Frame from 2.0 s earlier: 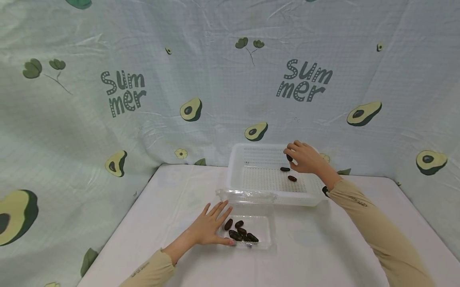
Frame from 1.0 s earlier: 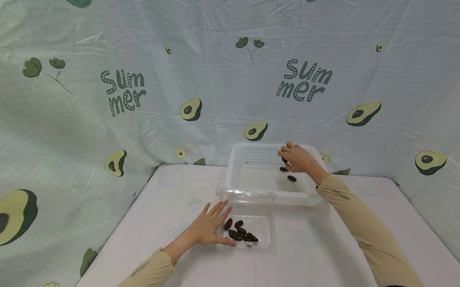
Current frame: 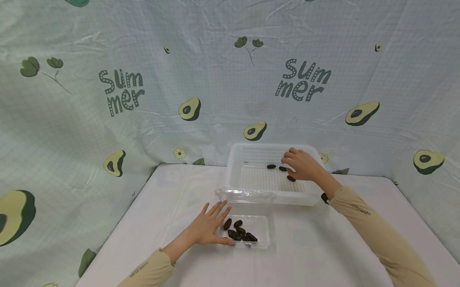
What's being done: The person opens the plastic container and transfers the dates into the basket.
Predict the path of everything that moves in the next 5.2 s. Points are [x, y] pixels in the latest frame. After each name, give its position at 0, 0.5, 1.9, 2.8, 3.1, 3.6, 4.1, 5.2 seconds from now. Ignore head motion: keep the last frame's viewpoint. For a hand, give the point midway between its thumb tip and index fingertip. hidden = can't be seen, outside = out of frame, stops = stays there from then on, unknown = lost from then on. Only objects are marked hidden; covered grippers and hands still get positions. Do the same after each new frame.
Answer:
dark brown date: [238, 224] [238, 224] [238, 224] [238, 224] [238, 224] [239, 224] [241, 223] [281, 218]
right hand: [282, 166] [287, 181] [251, 228] [236, 226] [236, 228] [238, 227] [241, 226] [277, 219]

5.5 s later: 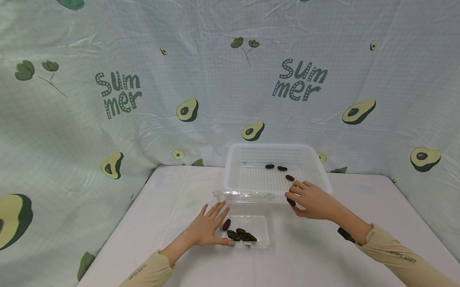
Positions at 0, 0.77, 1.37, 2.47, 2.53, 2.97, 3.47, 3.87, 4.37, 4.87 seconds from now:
dark brown date: [291, 202] [289, 162] [284, 156] [285, 171] stops
right hand: [288, 203] [284, 163] [279, 156] [278, 157] [279, 157] [280, 159] [284, 174] [287, 191] [278, 211] [259, 230]

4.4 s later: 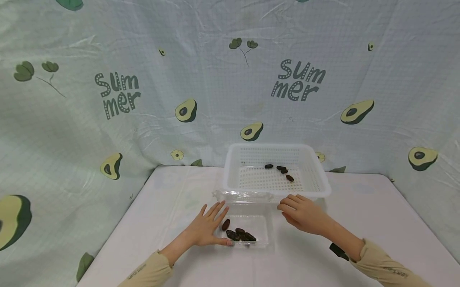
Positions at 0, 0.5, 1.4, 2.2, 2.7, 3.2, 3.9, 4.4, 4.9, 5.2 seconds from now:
dark brown date: [240, 231] [240, 231] [240, 231] [237, 228] [242, 221] [261, 217] [285, 180] [283, 155] [277, 149] [276, 149]
right hand: [277, 211] [258, 230] [234, 232] [235, 230] [242, 226] [262, 222] [283, 186] [280, 162] [275, 154] [275, 153]

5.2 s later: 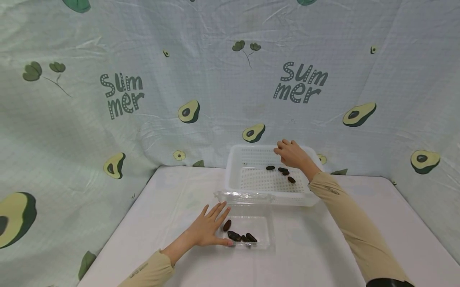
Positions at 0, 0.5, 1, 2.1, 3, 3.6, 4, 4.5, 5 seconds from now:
dark brown date: [279, 150] [266, 172] stops
dark brown date: [227, 226] [227, 226] [227, 226] [227, 226] [227, 226] [227, 226] [226, 225] [231, 223] [242, 224]
right hand: [277, 155] [276, 156] [276, 158] [283, 202] [240, 232] [224, 231] [223, 231] [229, 228] [240, 227]

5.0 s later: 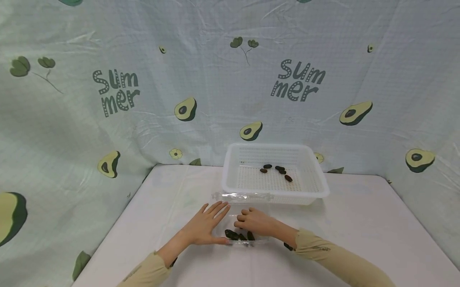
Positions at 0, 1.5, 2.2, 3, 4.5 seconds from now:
dark brown date: [239, 223] [295, 183] [292, 155] [282, 153] [272, 173]
right hand: [237, 226] [293, 190] [290, 156] [279, 154] [285, 167]

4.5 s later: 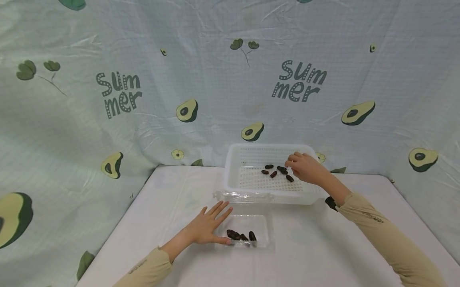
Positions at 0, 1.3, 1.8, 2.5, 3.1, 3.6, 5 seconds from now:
dark brown date: [233, 234] [233, 234] [233, 234] [233, 234] [232, 233] [233, 234] [282, 208]
right hand: [286, 168] [264, 229] [242, 237] [228, 237] [227, 237] [228, 237] [278, 217]

